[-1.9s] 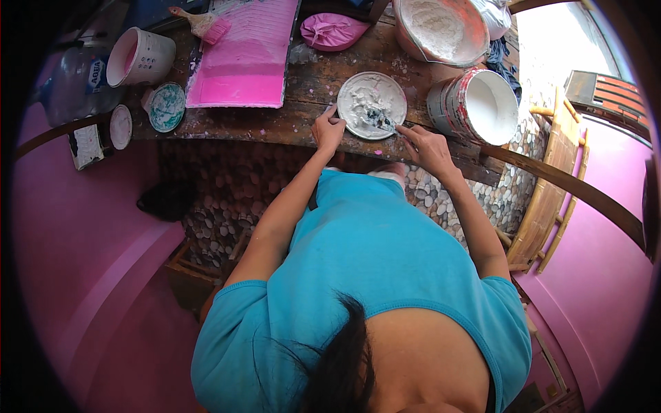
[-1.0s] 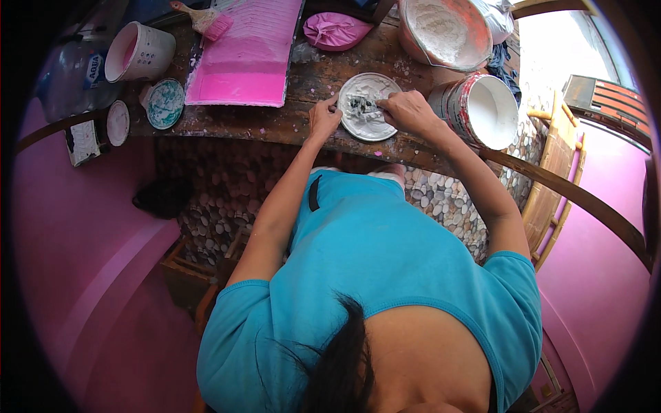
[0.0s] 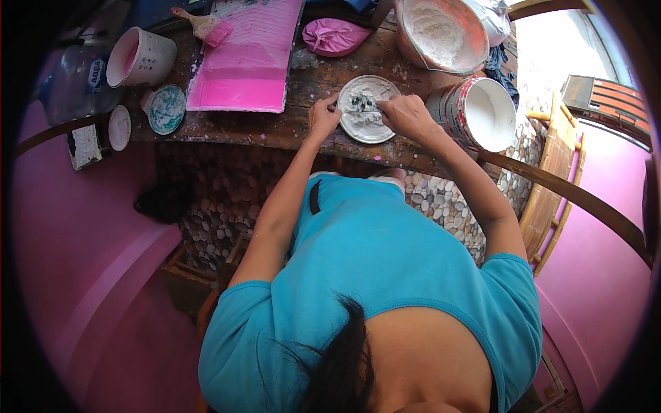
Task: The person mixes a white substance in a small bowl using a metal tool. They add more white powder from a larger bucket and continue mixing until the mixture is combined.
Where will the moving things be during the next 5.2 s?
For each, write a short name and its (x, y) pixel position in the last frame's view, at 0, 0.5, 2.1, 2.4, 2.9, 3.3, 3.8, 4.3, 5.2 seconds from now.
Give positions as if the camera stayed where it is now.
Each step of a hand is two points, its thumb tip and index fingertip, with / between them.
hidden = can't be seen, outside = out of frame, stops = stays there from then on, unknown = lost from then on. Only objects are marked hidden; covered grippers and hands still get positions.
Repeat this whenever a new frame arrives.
metal putty knife with dark handle: (376, 105) (384, 106) (372, 106) (381, 94) (396, 89) (391, 80) (399, 95) (400, 93) (402, 106)
left hand: (339, 110)/(338, 93) (340, 112)/(337, 94) (357, 141)/(334, 95) stops
right hand: (388, 112)/(389, 110) (398, 115)/(399, 115) (386, 111)/(386, 111) (394, 99)/(395, 101) (413, 93)/(413, 89) (406, 81)/(406, 81) (414, 94)/(415, 92) (413, 88)/(417, 90) (414, 106)/(416, 105)

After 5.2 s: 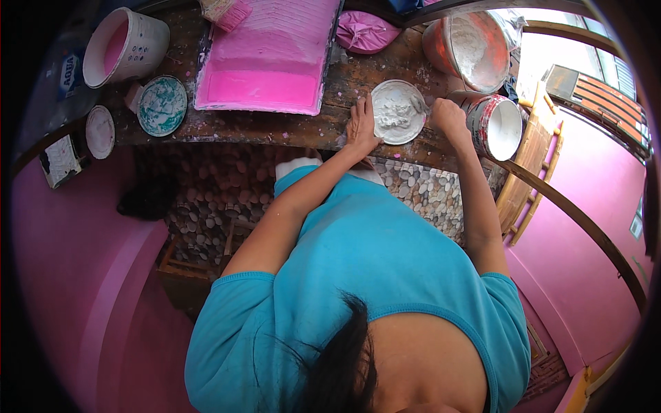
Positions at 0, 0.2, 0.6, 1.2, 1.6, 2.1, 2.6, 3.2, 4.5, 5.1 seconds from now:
metal putty knife with dark handle: (424, 109) (419, 101) (424, 107) (402, 104) (405, 91) (389, 109) (402, 109) (407, 111) (408, 106) (398, 122)
right hand: (437, 112)/(438, 110) (431, 103)/(431, 101) (437, 109)/(437, 107) (420, 112)/(419, 110) (417, 96)/(417, 96) (403, 117)/(404, 118) (419, 116)/(419, 118) (426, 123)/(419, 117) (423, 119)/(420, 114) (409, 130)/(408, 131)

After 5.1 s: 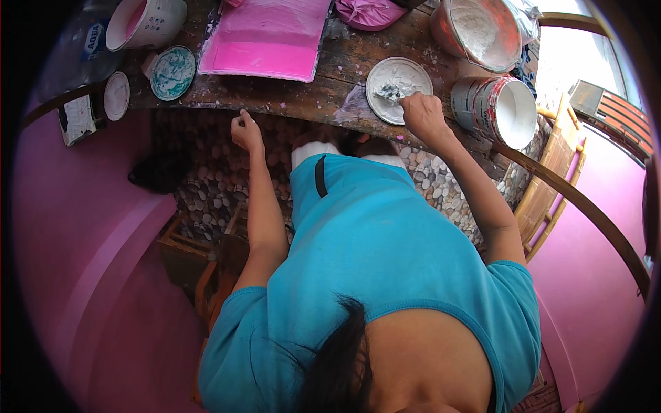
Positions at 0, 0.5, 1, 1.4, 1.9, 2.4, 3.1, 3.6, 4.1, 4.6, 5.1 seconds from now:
metal putty knife with dark handle: (398, 97) (390, 82) (417, 108) (417, 112) (409, 105) (403, 111) (416, 105) (409, 113) (416, 112) (430, 114) (411, 126)
left hand: (244, 112)/(239, 115) (281, 107)/(279, 108) (290, 111)/(289, 113) (248, 105)/(254, 110) (244, 106)/(239, 113) (242, 113)/(242, 116) (241, 117)/(246, 116) (278, 115)/(284, 119) (310, 109)/(315, 112) (343, 87)/(345, 85) (369, 63)/(363, 54)
right hand: (409, 106)/(409, 108) (397, 96)/(396, 96) (431, 121)/(429, 119) (425, 131)/(422, 119) (413, 122)/(413, 111) (405, 131)/(405, 121) (420, 126)/(418, 115) (414, 133)/(411, 120) (419, 136)/(417, 125) (434, 123)/(430, 115) (419, 133)/(413, 126)

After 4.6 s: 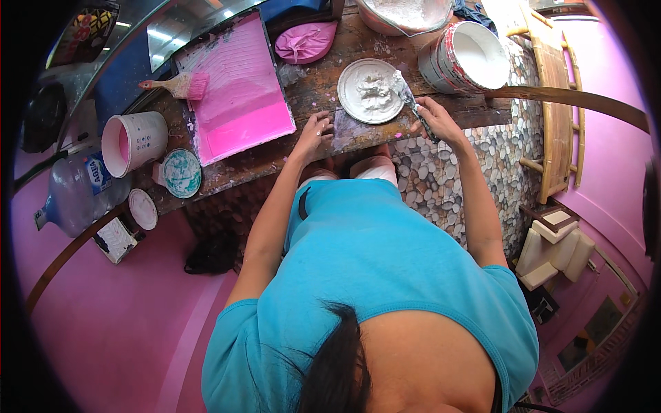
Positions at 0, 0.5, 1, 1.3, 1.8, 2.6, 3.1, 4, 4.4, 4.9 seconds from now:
metal putty knife with dark handle: (411, 102) (403, 120) (397, 99) (395, 105) (396, 100) (398, 101) (410, 113) (407, 103) (413, 106) (413, 99)
left hand: (327, 119)/(329, 115) (336, 87)/(329, 80) (332, 86)/(329, 80) (335, 87)/(339, 87) (341, 91)/(331, 83) (336, 92)/(333, 85) (341, 87)/(331, 79) (340, 90)/(329, 82) (342, 94)/(330, 80) (339, 97)/(331, 82)
right hand: (418, 108)/(412, 103) (413, 123)/(405, 119) (412, 114)/(406, 103) (406, 122)/(398, 109) (411, 112)/(401, 103) (408, 106)/(402, 98) (420, 121)/(417, 115) (413, 113)/(415, 104) (421, 114)/(422, 105) (424, 110)/(420, 95)

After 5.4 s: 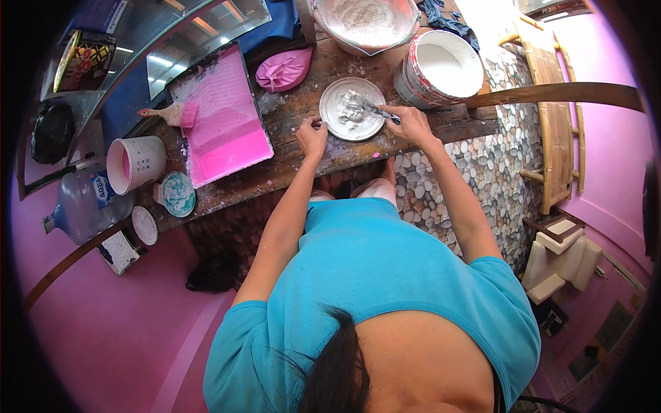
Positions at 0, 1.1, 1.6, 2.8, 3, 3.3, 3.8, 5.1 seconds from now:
metal putty knife with dark handle: (380, 112) (358, 102) (352, 92) (351, 89) (354, 90) (350, 93) (356, 91) (350, 92)
left hand: (323, 122)/(318, 118) (325, 118)/(322, 112) (327, 118)/(325, 113) (331, 117)/(329, 112) stops
right hand: (390, 120)/(383, 106) (367, 105)/(368, 104) (364, 97)/(366, 95) (364, 95)/(365, 95) (365, 94)/(366, 95) (360, 99)/(363, 99) (369, 97)/(368, 97) (366, 99)/(360, 97)

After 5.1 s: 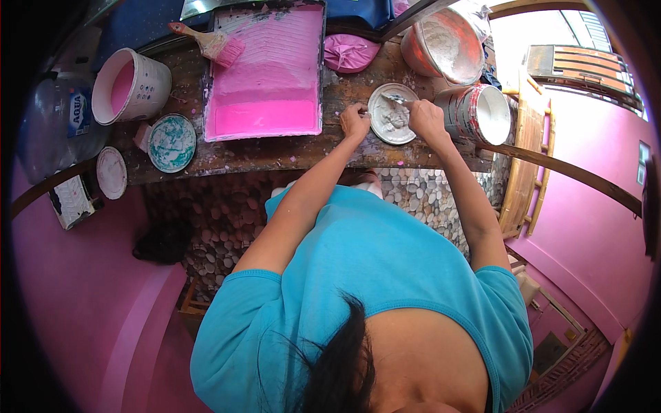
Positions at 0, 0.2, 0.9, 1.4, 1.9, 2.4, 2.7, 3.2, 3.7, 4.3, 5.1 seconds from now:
metal putty knife with dark handle: (403, 101) (397, 107) (401, 125) (409, 139) (406, 119) (418, 138) (415, 120) (414, 140) (407, 127) (417, 121) (418, 135)
right hand: (415, 114)/(410, 109) (410, 118)/(400, 112) (416, 132)/(405, 127) (420, 154)/(412, 144) (415, 136)/(410, 125) (427, 154)/(421, 144) (424, 134)/(418, 124) (425, 156)/(418, 146) (415, 140)/(409, 131) (429, 136)/(421, 126) (427, 151)/(422, 140)

